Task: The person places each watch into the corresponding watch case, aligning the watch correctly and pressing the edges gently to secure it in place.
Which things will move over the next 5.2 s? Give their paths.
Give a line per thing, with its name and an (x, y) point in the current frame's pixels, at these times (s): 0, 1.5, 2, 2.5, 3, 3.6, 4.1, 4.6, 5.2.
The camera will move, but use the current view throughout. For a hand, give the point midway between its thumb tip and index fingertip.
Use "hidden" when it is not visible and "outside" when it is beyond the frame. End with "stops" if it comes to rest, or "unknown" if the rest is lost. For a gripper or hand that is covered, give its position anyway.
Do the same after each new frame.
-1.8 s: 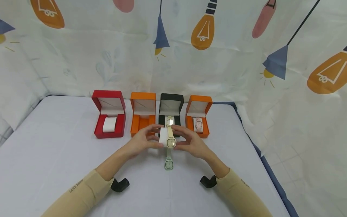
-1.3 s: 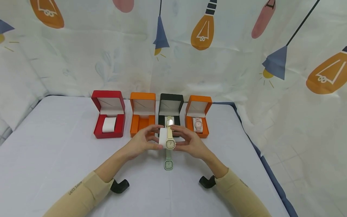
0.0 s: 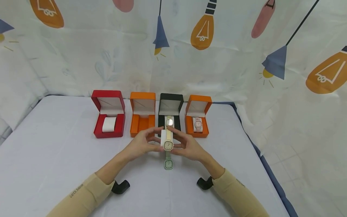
pale yellow watch: (169, 144) (169, 144) (169, 141) (168, 139) (168, 138) (168, 137) (168, 136) (167, 134) (165, 134)

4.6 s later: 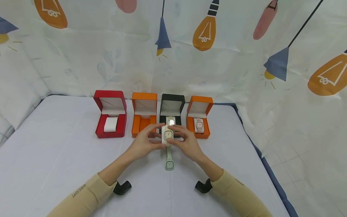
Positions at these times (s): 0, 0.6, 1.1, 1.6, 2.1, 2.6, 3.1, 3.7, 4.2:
pale yellow watch: (169, 134) (166, 135) (164, 135) (158, 131) (150, 126) (146, 121) stops
white watch cushion: (166, 135) (164, 135) (163, 136) (157, 131) (149, 126) (144, 122) stops
left hand: (159, 136) (157, 136) (155, 136) (150, 132) (142, 126) (137, 121) stops
right hand: (162, 136) (161, 136) (161, 136) (164, 137) (165, 142) (164, 143) stops

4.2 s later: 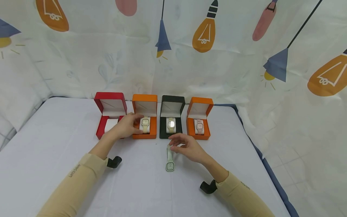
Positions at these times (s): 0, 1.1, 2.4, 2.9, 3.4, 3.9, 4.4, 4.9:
mint green watch: (170, 165) (170, 165) (170, 165) (169, 165) (169, 164) (169, 162) (169, 156) (170, 152)
left hand: (137, 124) (128, 125) (106, 124) stops
right hand: (164, 146) (166, 151) (166, 166) (165, 166) (166, 167) (165, 166) (164, 160) (166, 156)

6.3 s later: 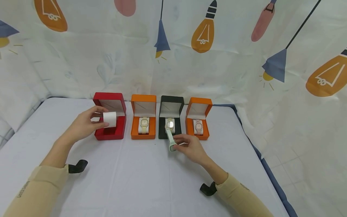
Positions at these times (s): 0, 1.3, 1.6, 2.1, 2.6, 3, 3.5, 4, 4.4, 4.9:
mint green watch: (172, 145) (173, 143) (172, 143) (171, 143) (169, 144) (168, 145) (168, 146) (165, 146) (164, 144) (165, 141)
white watch cushion: (110, 119) (129, 126) (136, 132) (149, 140) (157, 144) (158, 145) (159, 145) (159, 144) (158, 142) (160, 141)
left hand: (100, 119) (119, 122) (126, 128) (139, 137) (148, 140) stops
right hand: (167, 144) (168, 140) (168, 140) (167, 140) (164, 141) (163, 143) (163, 144) (160, 147) (159, 146) (161, 144)

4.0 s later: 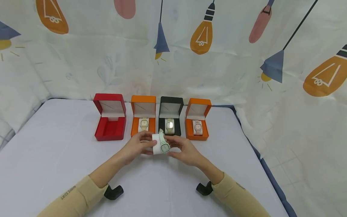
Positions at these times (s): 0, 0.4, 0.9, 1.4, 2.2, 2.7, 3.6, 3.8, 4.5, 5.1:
mint green watch: (164, 146) (163, 144) (165, 141) (165, 142) (167, 140) (167, 140) (166, 135) (166, 135) (166, 135) (166, 132)
white watch cushion: (158, 144) (157, 143) (159, 141) (160, 142) (160, 140) (160, 139) (159, 134) stops
left hand: (149, 140) (149, 139) (149, 141) (152, 142) (152, 140) (151, 139) (150, 133) stops

